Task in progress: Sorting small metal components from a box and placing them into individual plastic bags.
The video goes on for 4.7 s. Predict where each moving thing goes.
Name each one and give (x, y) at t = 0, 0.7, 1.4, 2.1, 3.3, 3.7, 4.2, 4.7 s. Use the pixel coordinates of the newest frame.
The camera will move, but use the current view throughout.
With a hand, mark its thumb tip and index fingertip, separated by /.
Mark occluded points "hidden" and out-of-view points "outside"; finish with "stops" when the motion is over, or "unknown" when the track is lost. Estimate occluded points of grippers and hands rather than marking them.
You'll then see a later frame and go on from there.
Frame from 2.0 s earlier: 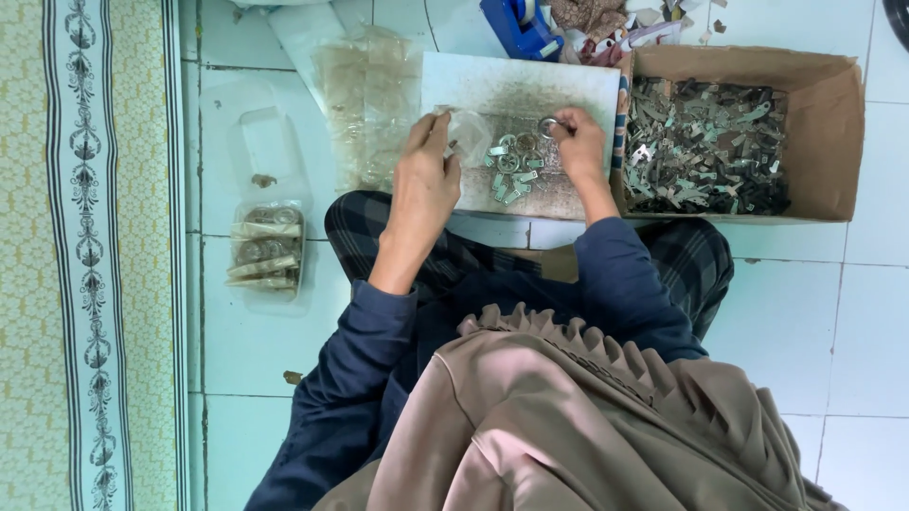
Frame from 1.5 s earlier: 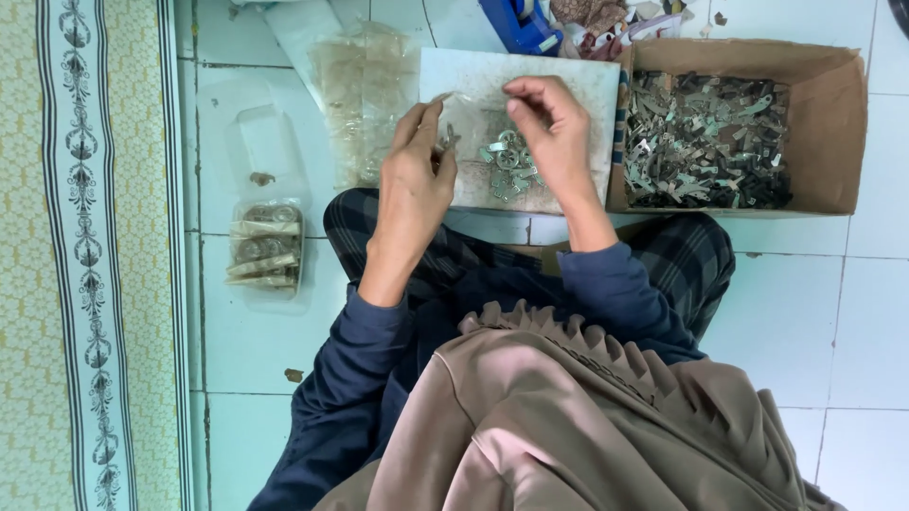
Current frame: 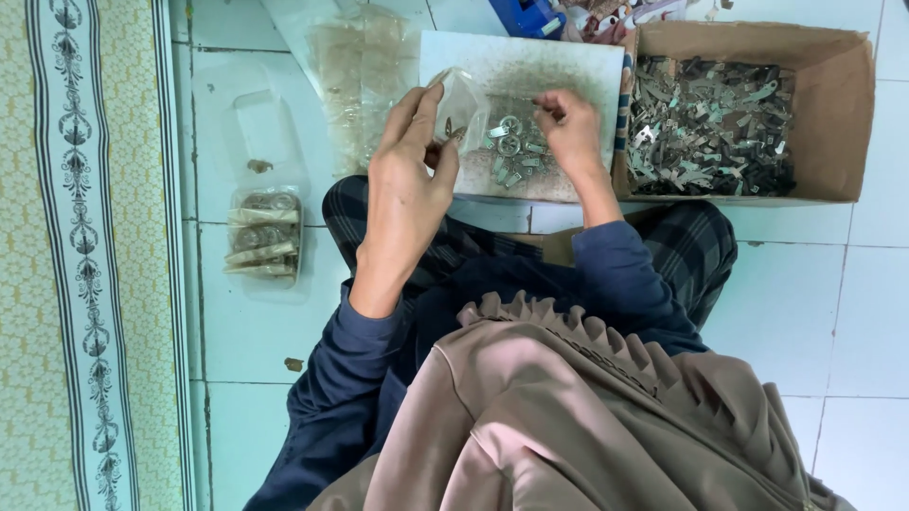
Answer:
right hand: (534, 115)/(534, 103) (506, 153)/(524, 135) (497, 95)/(495, 78) (508, 143)/(515, 120) (539, 95)/(531, 91) (545, 165)/(533, 136) (548, 169)/(539, 134) (548, 148)/(539, 126)

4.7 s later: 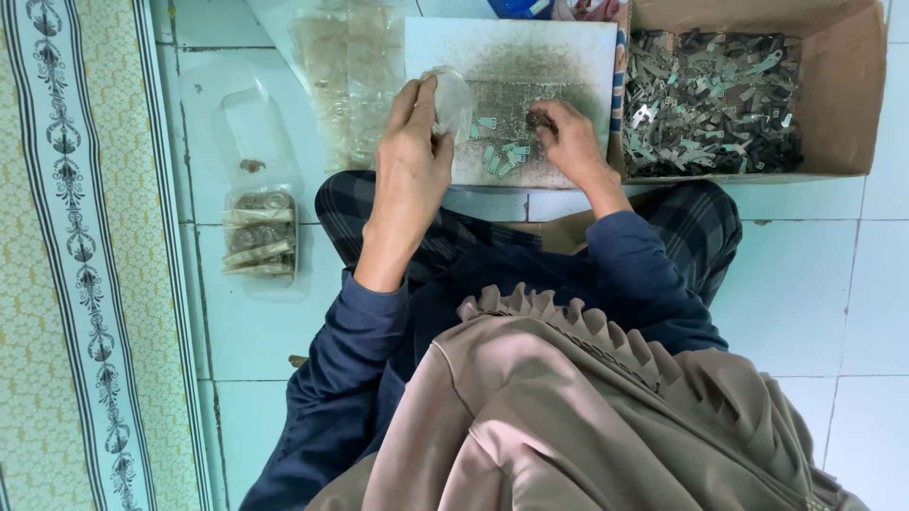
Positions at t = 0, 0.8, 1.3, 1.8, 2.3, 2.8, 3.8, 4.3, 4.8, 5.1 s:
small clear plastic bag: (452, 102) (439, 93) (439, 101) (443, 94) (437, 99) (450, 91) (475, 73) (477, 83) (467, 79) (469, 81)
small flat metal clip: hidden hidden (474, 130) (474, 130) (473, 130) (500, 68) hidden hidden hidden hidden
small flat metal clip: hidden hidden hidden hidden hidden hidden (535, 139) (477, 84) hidden hidden
left hand: (441, 136)/(430, 76) (433, 127)/(410, 64) (429, 129)/(413, 72) (440, 125)/(425, 65) (433, 129)/(415, 72) (446, 120)/(429, 59) (470, 108)/(451, 40) (471, 112)/(457, 49) (459, 109)/(450, 46) (462, 112)/(447, 47)
right hand: (540, 132)/(530, 110) (502, 77)/(495, 66) (493, 126)/(493, 122) (467, 77)/(464, 67) (476, 136)/(473, 115) (507, 70)/(509, 67) (538, 139)/(542, 134) (507, 64)/(503, 48) (489, 161)/(495, 140) (500, 130)/(504, 126)

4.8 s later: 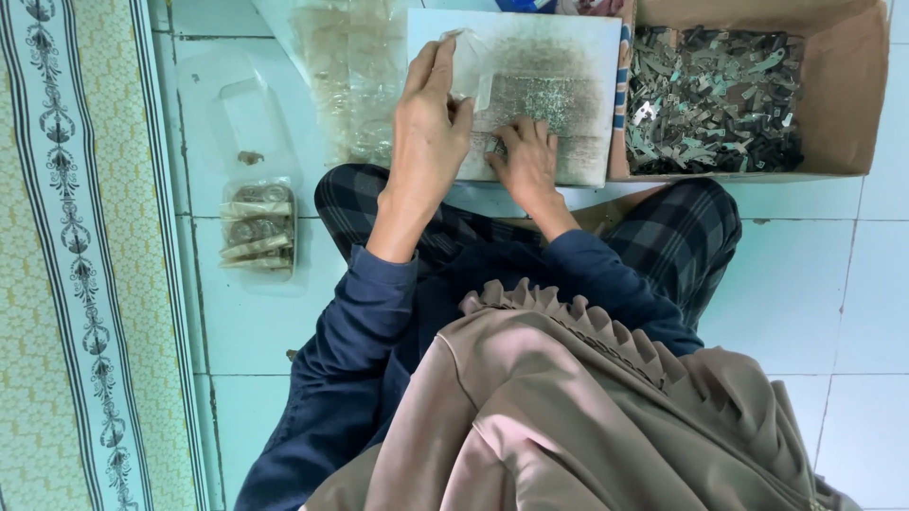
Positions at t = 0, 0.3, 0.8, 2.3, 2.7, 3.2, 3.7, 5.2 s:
small clear plastic bag: (470, 71) (472, 72) (474, 76) (479, 60) (471, 78) (473, 84) (473, 63) (494, 65)
left hand: (461, 101)/(453, 36) (464, 104)/(451, 37) (464, 105)/(452, 41) (472, 93)/(455, 23) (460, 112)/(450, 48) (462, 115)/(453, 49) (466, 92)/(450, 25) (484, 101)/(468, 31)
right hand: (489, 156)/(496, 134) (501, 124)/(505, 120) (499, 62)/(513, 52) (519, 108)/(516, 101) (512, 144)/(510, 135) (513, 65)/(522, 60) (506, 149)/(506, 134) (526, 138)/(528, 123)

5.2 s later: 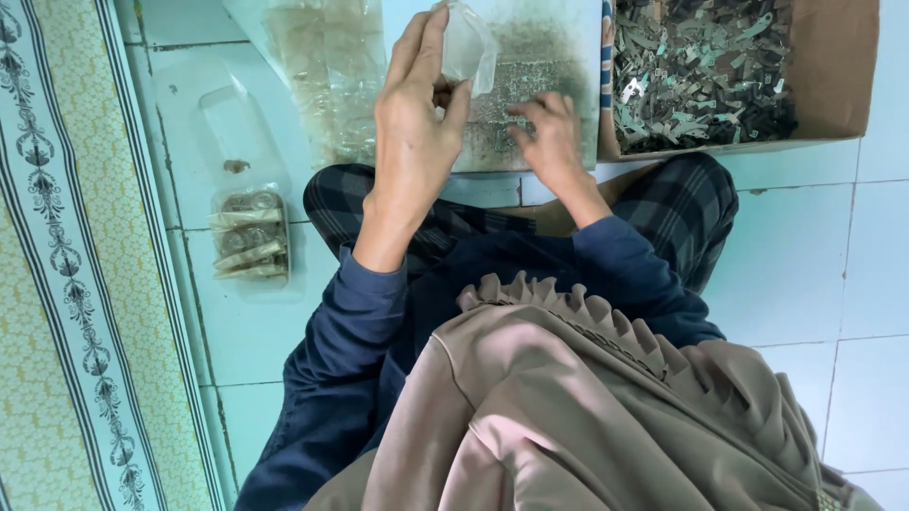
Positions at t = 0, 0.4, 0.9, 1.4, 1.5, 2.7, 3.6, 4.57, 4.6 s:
small clear plastic bag: (467, 50) (468, 51) (469, 65) (463, 46) (469, 48) (473, 54) (478, 61) stops
left hand: (461, 88)/(437, 16) (460, 88)/(439, 17) (459, 98)/(445, 30) (459, 83)/(434, 7) (462, 85)/(439, 11) (463, 81)/(449, 10) (468, 94)/(455, 22) (462, 99)/(454, 32) (460, 99)/(451, 32)
right hand: (511, 123)/(512, 108) (513, 137)/(514, 128) (525, 85)/(521, 82) (508, 71)/(506, 56) (501, 114)/(501, 96) (514, 45)/(515, 29) (533, 89)/(530, 79) (523, 137)/(520, 117) (523, 137)/(521, 117)

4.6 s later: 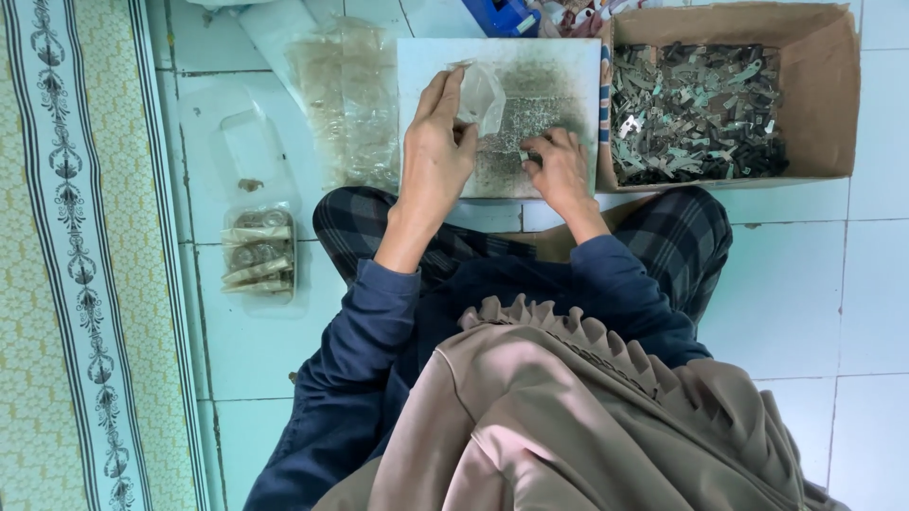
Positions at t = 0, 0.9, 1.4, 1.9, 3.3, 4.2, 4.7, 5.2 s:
small clear plastic bag: (481, 99) (483, 101) (485, 98) (481, 108) (484, 106) (478, 162) (480, 183) (483, 189)
left hand: (467, 127)/(461, 68) (469, 129)/(461, 67) (473, 124)/(465, 64) (472, 131)/(461, 70) (388, 143)/(392, 118) (453, 173)/(479, 137) (453, 191)/(476, 164) (457, 207)/(474, 187)
right hand: (525, 165)/(524, 146) (514, 84)/(514, 70) (528, 166)/(529, 159) (533, 157)/(532, 153) (483, 104)/(498, 88) (494, 207)/(478, 201) (511, 152)/(491, 106) (513, 162)/(492, 130)

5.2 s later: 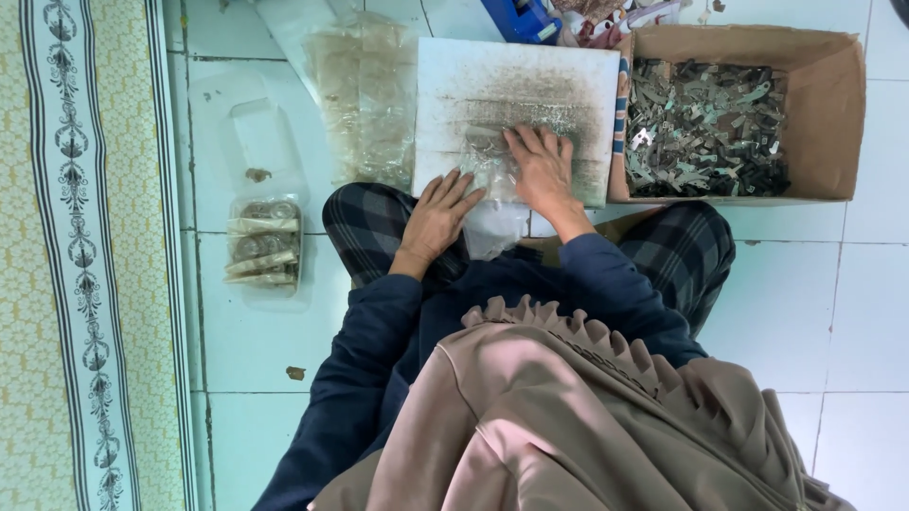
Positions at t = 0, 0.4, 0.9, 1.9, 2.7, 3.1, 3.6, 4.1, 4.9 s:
small clear plastic bag: (493, 192) (491, 195) (492, 189) (504, 174) (504, 175) (511, 176) (506, 184) (500, 181) (507, 37)
left hand: (466, 209)/(485, 189) (469, 212)/(486, 195) (468, 206)/(483, 190) (469, 190)/(490, 160) (489, 133)/(481, 111) (483, 116)/(478, 117) (497, 117)/(491, 101) (474, 152)/(489, 121) (467, 62)/(480, 55)
right hand: (525, 167)/(506, 134) (486, 141)/(492, 136) (542, 164)/(520, 125) (521, 174)/(520, 170) (526, 182)/(520, 178) (542, 183)/(536, 177) (529, 204)/(525, 195) (523, 216)/(512, 193) (529, 42)/(522, 47)

